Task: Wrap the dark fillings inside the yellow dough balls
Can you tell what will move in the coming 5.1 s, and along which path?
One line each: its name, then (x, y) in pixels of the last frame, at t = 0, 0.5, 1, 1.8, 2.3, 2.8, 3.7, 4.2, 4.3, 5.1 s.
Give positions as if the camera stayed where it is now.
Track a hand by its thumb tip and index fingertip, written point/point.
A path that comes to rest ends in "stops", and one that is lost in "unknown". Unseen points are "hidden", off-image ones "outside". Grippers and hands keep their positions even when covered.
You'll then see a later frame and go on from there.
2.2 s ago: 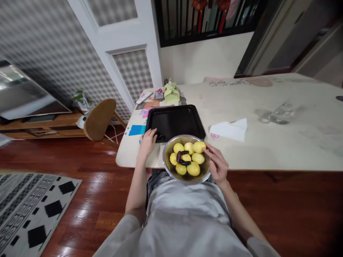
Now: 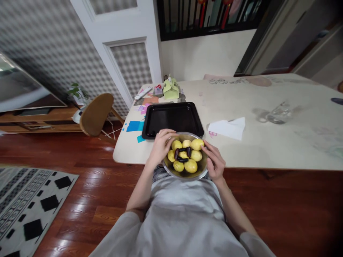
dark oblong grape: hidden (150, 135) (179, 146) (182, 155) (182, 156) (182, 156) (182, 156) (182, 156) (182, 156) hidden
dark oblong grape: hidden hidden hidden hidden hidden (158, 133) (179, 150) (180, 152) (180, 152) hidden
dark oblong grape: hidden hidden hidden hidden hidden hidden hidden hidden (154, 121) (171, 132)
left hand: (173, 138)/(179, 137) (152, 135)/(154, 135) (180, 147)/(181, 146) (182, 157)/(181, 155) (158, 135)/(163, 132) (156, 133)/(160, 131) (185, 151)/(183, 150) (164, 130)/(166, 132) (154, 123)/(158, 122) (173, 136)/(175, 133)

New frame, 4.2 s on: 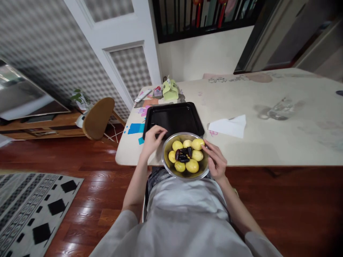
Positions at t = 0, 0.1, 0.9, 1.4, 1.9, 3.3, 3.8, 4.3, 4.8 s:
dark oblong grape: hidden (154, 123) (171, 133) (183, 147) stops
left hand: (164, 131)/(166, 133) (154, 125)/(158, 124) (173, 136)/(175, 134) (181, 145)/(184, 146) (154, 131)/(160, 128) (188, 151)/(190, 150) (191, 155)/(193, 156) (160, 132)/(166, 129) (163, 133)/(168, 135)

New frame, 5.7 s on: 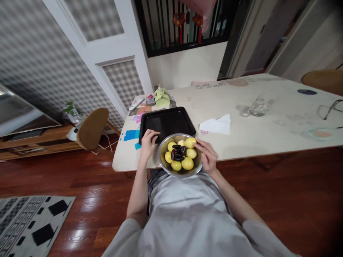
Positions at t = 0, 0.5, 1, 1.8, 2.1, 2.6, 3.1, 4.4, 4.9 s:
dark oblong grape: (156, 136) (158, 136) (180, 150) hidden hidden hidden hidden hidden hidden
left hand: (156, 136)/(161, 135) (158, 136)/(158, 134) (180, 151)/(182, 150) (171, 145)/(176, 145) (175, 149)/(179, 149) (179, 152)/(184, 149) (178, 154)/(182, 151) (172, 148)/(174, 144) (173, 150)/(175, 145)
right hand: (203, 154)/(194, 145) (203, 152)/(196, 144) (189, 151)/(184, 145) (193, 153)/(189, 151) (191, 154)/(189, 156) (191, 154)/(190, 157) (191, 153)/(190, 156) (175, 146)/(179, 147) (197, 147)/(195, 148)

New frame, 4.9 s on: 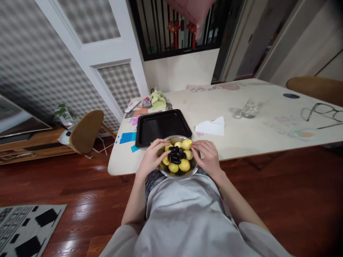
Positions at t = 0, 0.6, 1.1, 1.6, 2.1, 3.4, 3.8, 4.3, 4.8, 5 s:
handful of dark grapes: (176, 155) (177, 155) (178, 158) (178, 158) (175, 157) (151, 139) (150, 139) (150, 136) hidden hidden
small bunch of dark grapes: hidden hidden hidden hidden hidden (175, 159) (170, 150) (152, 130) hidden hidden
left hand: (170, 151)/(172, 146) (183, 166)/(182, 147) (186, 173)/(184, 151) (185, 171)/(184, 152) (183, 160)/(184, 154) (154, 139)/(153, 139) (154, 138)/(153, 138) (153, 138)/(149, 130) stops
right hand: (193, 148)/(191, 149) (189, 154)/(185, 156) (188, 157)/(179, 154) (186, 156)/(181, 154) (182, 155)/(181, 155) (175, 160)/(169, 159) (169, 152)/(166, 152) (152, 137)/(149, 134) (168, 165)/(165, 164) (169, 168)/(168, 167)

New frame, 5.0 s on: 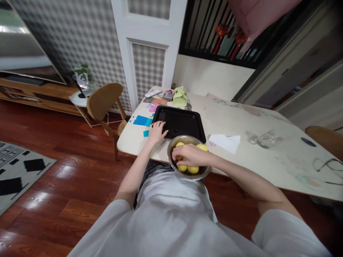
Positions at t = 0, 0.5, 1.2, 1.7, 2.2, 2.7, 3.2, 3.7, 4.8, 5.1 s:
steel bowl: (189, 158) (189, 158) (189, 158) (192, 154) (196, 121) (193, 116) (191, 115) (194, 112) (185, 156) (185, 154)
small yellow ball: (178, 156) (178, 156) (178, 156) (178, 156) (178, 156) (178, 156) (178, 156) (178, 156) (177, 125) (182, 119)
left hand: (167, 130)/(166, 123) (164, 130)/(162, 116) (177, 131)/(178, 132) (173, 129)/(175, 129) (171, 127)/(172, 124) (171, 129)/(173, 125) (172, 128)/(173, 125) (172, 129)/(173, 125) (172, 129)/(177, 123) (174, 124)/(175, 118)
right hand: (177, 163)/(176, 163) (161, 125)/(164, 124) (205, 160)/(201, 156) (206, 153)/(207, 155) (211, 120)/(207, 122) (207, 111)/(207, 109) (204, 110)/(206, 107) (206, 109)/(205, 105) (199, 146)/(197, 144) (200, 152)/(198, 147)

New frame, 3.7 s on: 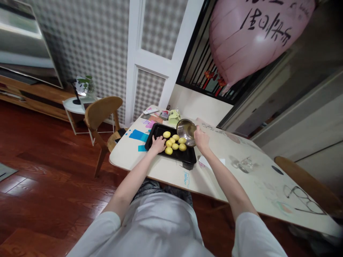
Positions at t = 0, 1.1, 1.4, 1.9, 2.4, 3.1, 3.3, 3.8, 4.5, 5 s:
steel bowl: (187, 133) (177, 174) (178, 172) (182, 173) stops
large oval yellow ball: (169, 151) (169, 151) (169, 151) (169, 151) (169, 151) (169, 151) (169, 151) (171, 145) (175, 164) (177, 163)
small yellow ball: (169, 143) (168, 142) (169, 137) (180, 171) (182, 169) (182, 169) (181, 168) (182, 169) stops
left hand: (165, 146)/(166, 143) (166, 146)/(170, 141) (168, 142)/(170, 136) (177, 176)/(183, 172) (175, 159)/(185, 157) (167, 152)/(174, 147) (168, 151)/(176, 150) (170, 147)/(174, 143) (173, 166)/(179, 164) (177, 164)/(179, 164)
right hand: (197, 132)/(197, 128) (191, 165)/(188, 164) (192, 171)/(189, 167) (185, 176)/(181, 174) (181, 179)/(175, 173) (182, 179)/(175, 173) (181, 179)/(175, 173) (182, 180)/(174, 174) (183, 177)/(177, 170) (183, 177)/(178, 171)

